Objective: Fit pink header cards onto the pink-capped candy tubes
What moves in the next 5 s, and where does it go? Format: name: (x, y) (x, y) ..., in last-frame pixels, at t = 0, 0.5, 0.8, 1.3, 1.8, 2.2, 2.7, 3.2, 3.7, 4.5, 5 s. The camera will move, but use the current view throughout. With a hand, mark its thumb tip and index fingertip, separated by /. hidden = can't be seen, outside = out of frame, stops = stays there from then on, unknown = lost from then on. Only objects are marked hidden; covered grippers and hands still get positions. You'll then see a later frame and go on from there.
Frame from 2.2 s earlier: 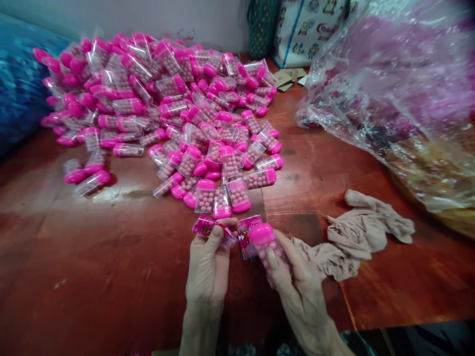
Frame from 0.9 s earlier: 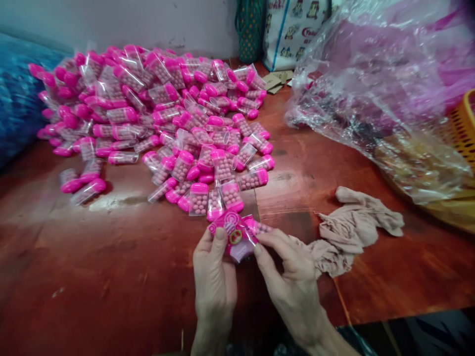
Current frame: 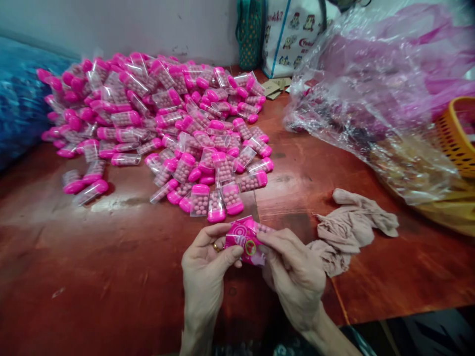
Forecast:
pink-capped candy tube: (258, 230) (257, 230) (256, 230) (255, 229) (256, 230) (259, 231) (268, 231) (257, 247) (263, 253) (257, 246) (257, 247)
pink printed header sleeve: (244, 243) (244, 237) (244, 237) (249, 237) (244, 247) (231, 252) (214, 246) (219, 241) (230, 245) (228, 232) (230, 226)
left hand: (243, 245)/(230, 227) (238, 241)/(226, 229) (238, 243)/(228, 230) (232, 242)/(231, 242) (236, 242)/(245, 235) (221, 241)/(228, 240) (206, 233)/(209, 226) (210, 230)/(218, 221) (220, 230)/(230, 224) (227, 235)/(218, 219) (242, 235)/(243, 230)
right hand: (266, 247)/(254, 237) (261, 244)/(254, 241) (262, 243)/(254, 240) (262, 239)/(253, 235) (262, 243)/(250, 242) (266, 237)/(260, 229) (272, 238)/(277, 239) (255, 256)/(260, 254) (260, 258)/(255, 247) (254, 255)/(250, 239) (251, 257)/(253, 234)

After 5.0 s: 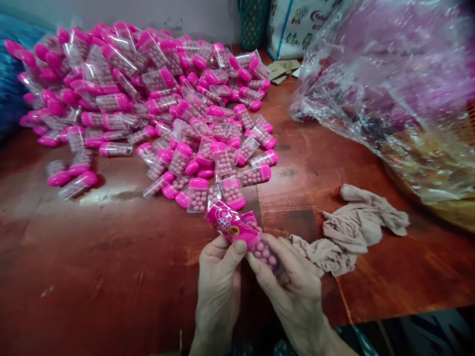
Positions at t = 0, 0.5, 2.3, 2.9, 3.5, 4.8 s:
pink-capped candy tube: (261, 249) (248, 242) (240, 246) (242, 250) (245, 246) (245, 239)
pink printed header sleeve: (232, 225) (219, 222) (226, 219) (224, 224) (235, 226) (238, 224)
right hand: (255, 260)/(257, 235) (251, 256)/(249, 271) (241, 254)/(232, 262) (243, 260)/(234, 261) (246, 268)/(243, 255) (242, 248)/(244, 267)

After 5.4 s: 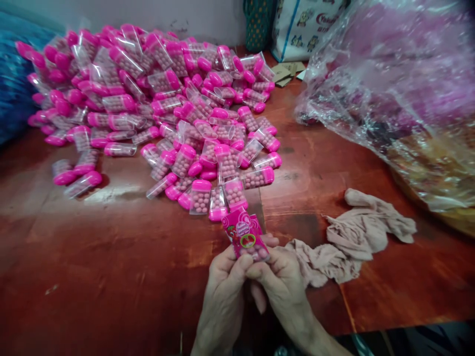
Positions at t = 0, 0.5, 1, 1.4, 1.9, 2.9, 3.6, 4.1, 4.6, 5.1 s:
pink printed header sleeve: (252, 224) (252, 224) (247, 243) (250, 235) (245, 235) (275, 233) (261, 280) (229, 272) (218, 271) (224, 265)
right hand: (243, 259)/(256, 290) (285, 279)/(288, 262) (254, 237)/(262, 246) (263, 234)/(263, 235) (264, 238)/(252, 239) (282, 228)/(269, 232) (250, 266)/(251, 279) (234, 271)/(238, 282) (233, 258)/(240, 282) (237, 251)/(238, 261)

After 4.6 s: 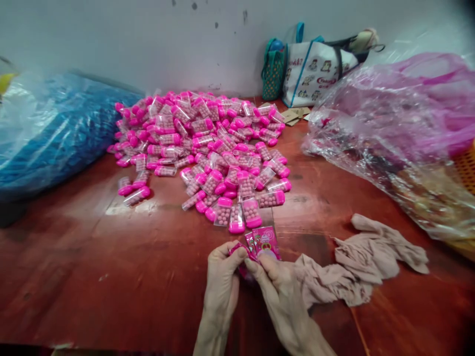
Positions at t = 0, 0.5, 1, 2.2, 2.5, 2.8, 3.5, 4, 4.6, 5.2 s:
pink printed header sleeve: (242, 260) (247, 258) (250, 257) (214, 246) (215, 242) (219, 244) (234, 254) (237, 250) (236, 247) (234, 244)
pink-capped candy tube: (252, 213) (252, 213) (252, 213) (255, 213) (255, 242) (250, 256) (258, 267) (263, 261) (259, 259) (258, 263)
left hand: (249, 246)/(245, 253) (242, 245)/(240, 247) (241, 247)/(233, 243) (203, 237)/(202, 239) (202, 234)/(205, 232) (212, 236)/(216, 231) (229, 241)/(234, 236) (231, 240)/(240, 236) (235, 242)/(234, 229) (247, 252)/(251, 249)
right hand: (251, 260)/(255, 284) (254, 255)/(254, 265) (262, 250)/(263, 275) (259, 214)/(248, 211) (257, 252)/(248, 241) (250, 263)/(251, 263) (245, 272)/(250, 287) (258, 261)/(257, 275) (250, 260)/(245, 257) (248, 270)/(250, 271)

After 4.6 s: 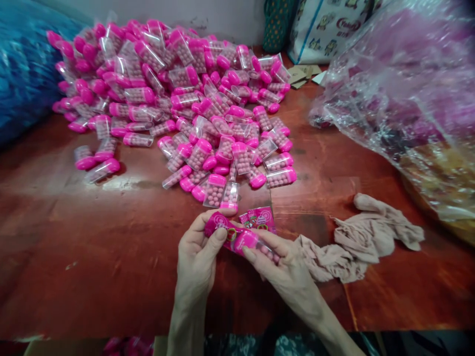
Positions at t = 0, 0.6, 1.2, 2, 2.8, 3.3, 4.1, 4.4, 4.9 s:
pink printed header sleeve: (229, 233) (227, 230) (228, 238) (217, 266) (222, 244) (227, 241) (229, 225) (232, 222) (239, 223)
pink-capped candy tube: (257, 246) (256, 250) (255, 259) (248, 271) (250, 263) (255, 266) (253, 252) (252, 248) (255, 245)
left hand: (228, 228)/(226, 213) (244, 243)/(248, 236) (243, 246)/(259, 243) (221, 258)/(233, 256) (236, 256)/(241, 240) (247, 255)/(248, 239) (242, 239)/(255, 238) (238, 237)/(252, 232) (247, 240)/(256, 236)
right hand: (247, 248)/(239, 243) (244, 260)/(246, 258) (244, 264)/(241, 243) (244, 284)/(229, 254) (238, 276)/(238, 264) (239, 282)/(233, 248) (252, 264)/(239, 257) (252, 255)/(243, 261) (252, 251)/(240, 252)

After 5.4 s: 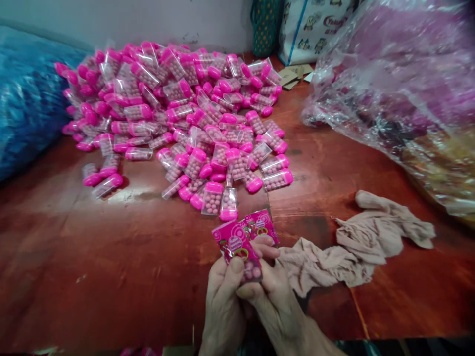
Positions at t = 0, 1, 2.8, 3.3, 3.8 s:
crumpled beige cloth: (366, 238) (366, 238) (368, 240) (364, 240) (361, 255)
left hand: (244, 253)/(264, 254) (245, 259)/(265, 258) (270, 306)/(270, 276) (302, 253)/(303, 264) (292, 281)/(310, 261)
right hand: (238, 280)/(230, 276) (233, 283)/(242, 301) (322, 265)/(310, 258) (319, 255)/(317, 270) (360, 282)/(354, 255)

